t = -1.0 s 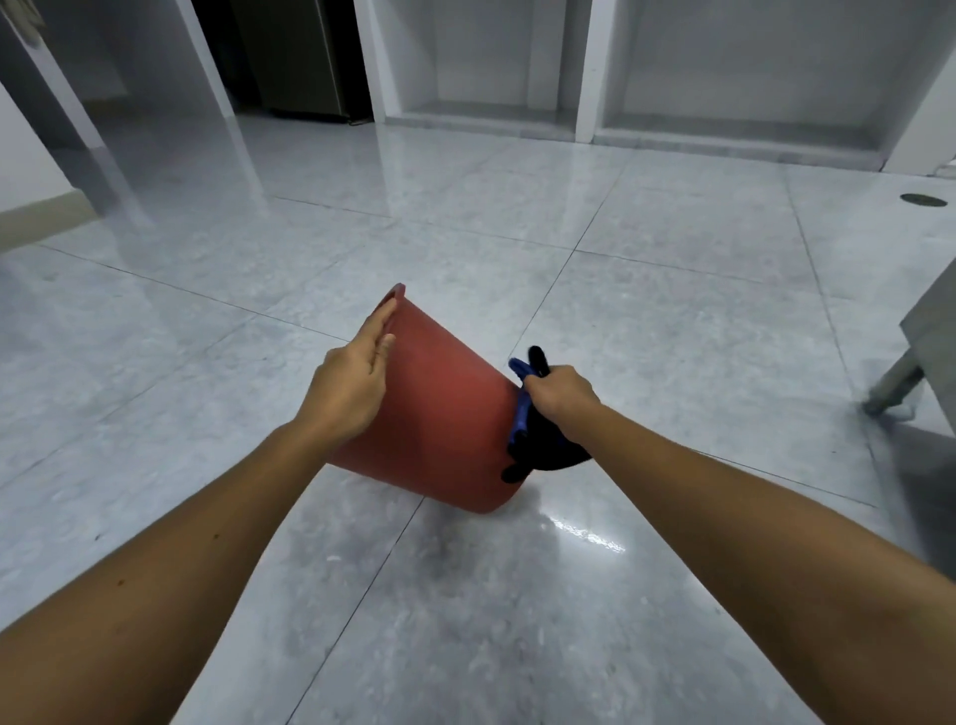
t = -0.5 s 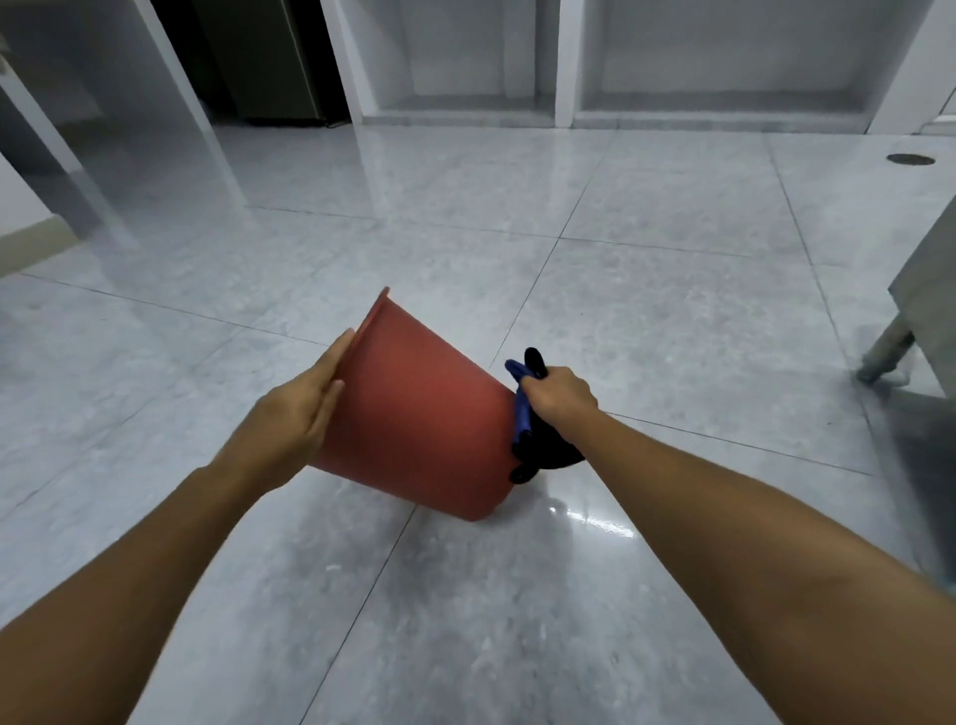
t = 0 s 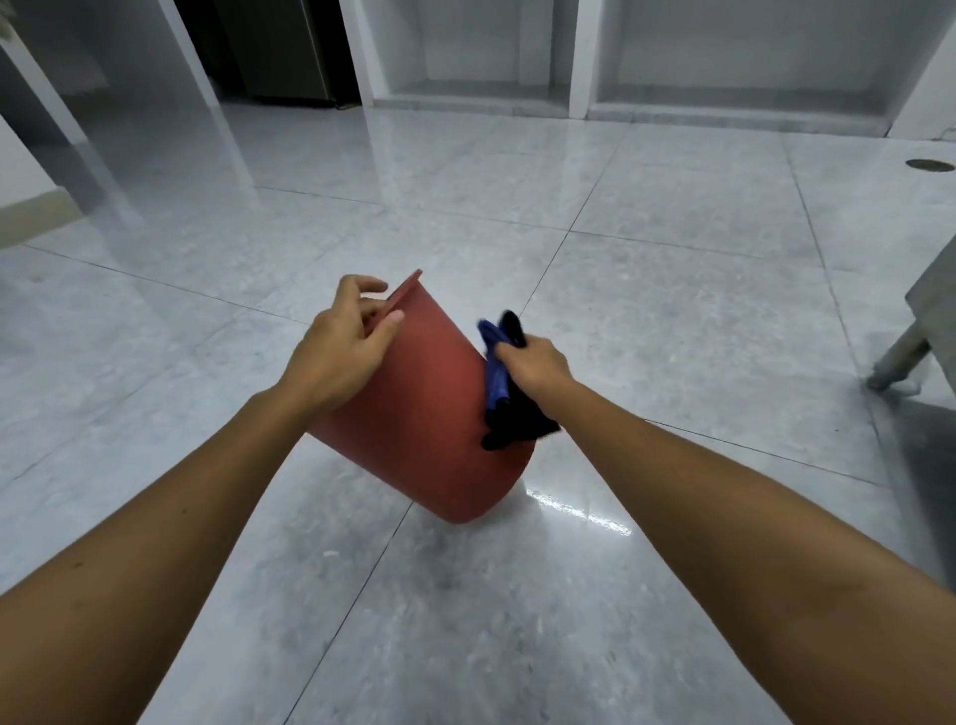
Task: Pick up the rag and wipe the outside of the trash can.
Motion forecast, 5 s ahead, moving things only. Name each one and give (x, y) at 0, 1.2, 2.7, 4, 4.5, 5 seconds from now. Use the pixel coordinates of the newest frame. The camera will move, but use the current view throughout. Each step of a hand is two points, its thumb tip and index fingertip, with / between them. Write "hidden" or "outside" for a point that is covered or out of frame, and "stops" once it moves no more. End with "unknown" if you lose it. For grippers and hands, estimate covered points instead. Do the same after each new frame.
red trash can with deer logo: (420, 404) (415, 396) (407, 378) (403, 402) (400, 391) (407, 390)
blue and black rag: (508, 389) (482, 360) (515, 364) (489, 351) (456, 333) (468, 335)
left hand: (395, 309)/(391, 288) (400, 315)/(397, 305) (462, 483)/(445, 417) (416, 365)/(427, 317) (410, 328)/(415, 291) (418, 329)/(426, 293)
right hand: (496, 347)/(495, 358) (475, 318)/(471, 312) (525, 329)/(506, 332) (490, 310)/(488, 321) (456, 287)/(450, 284) (466, 291)/(466, 287)

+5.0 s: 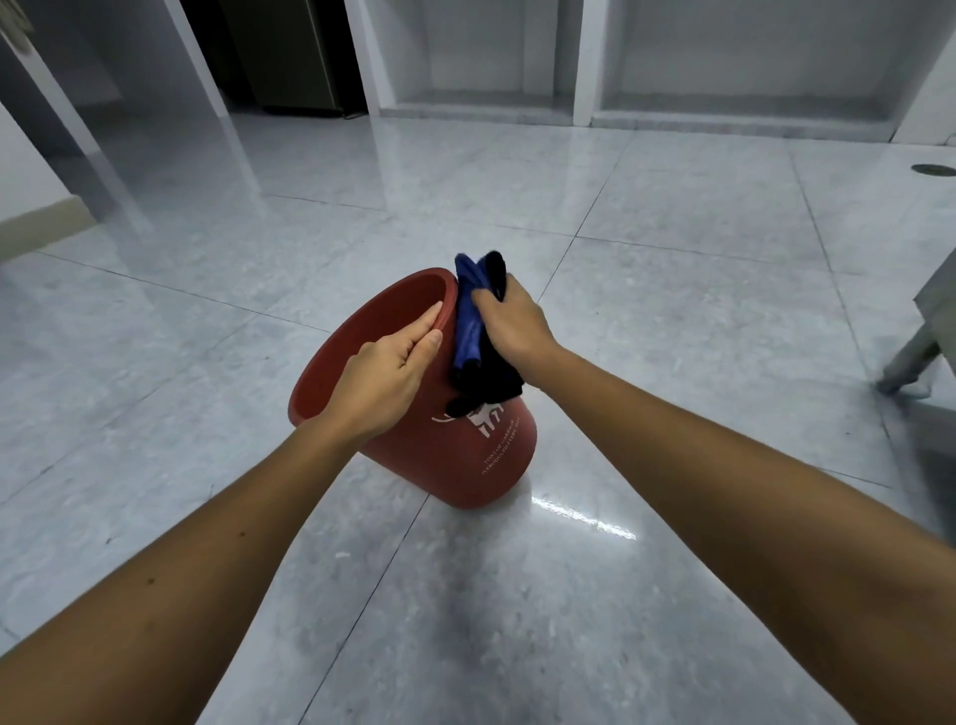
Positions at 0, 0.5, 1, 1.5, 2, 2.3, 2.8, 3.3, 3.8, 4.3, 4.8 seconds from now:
red trash can with deer logo: (421, 392) (411, 391) (394, 387) (410, 379) (429, 376) (413, 390) (405, 390) (407, 395) (412, 429) (435, 391) (438, 366)
blue and black rag: (480, 338) (483, 362) (443, 378) (515, 426) (474, 373) (502, 422) (458, 413) (421, 358) (529, 426) (547, 385) (614, 306)
left hand: (432, 331)/(440, 297) (422, 322)/(429, 291) (386, 309)/(389, 283) (417, 306)/(392, 258) (390, 326)/(396, 304) (374, 309)/(382, 293) (372, 305)/(379, 292) (379, 305)/(401, 296) (327, 325)/(352, 350) (327, 381)/(336, 374) (354, 276)/(353, 258)
right hand: (478, 294)/(477, 291) (475, 322)/(466, 305) (442, 330)/(453, 312) (516, 380)/(535, 381) (477, 319)/(491, 307) (510, 369)/(524, 368) (463, 371)/(486, 356) (421, 305)/(434, 291) (509, 374)/(525, 392) (521, 341)/(524, 349) (632, 271)/(635, 272)

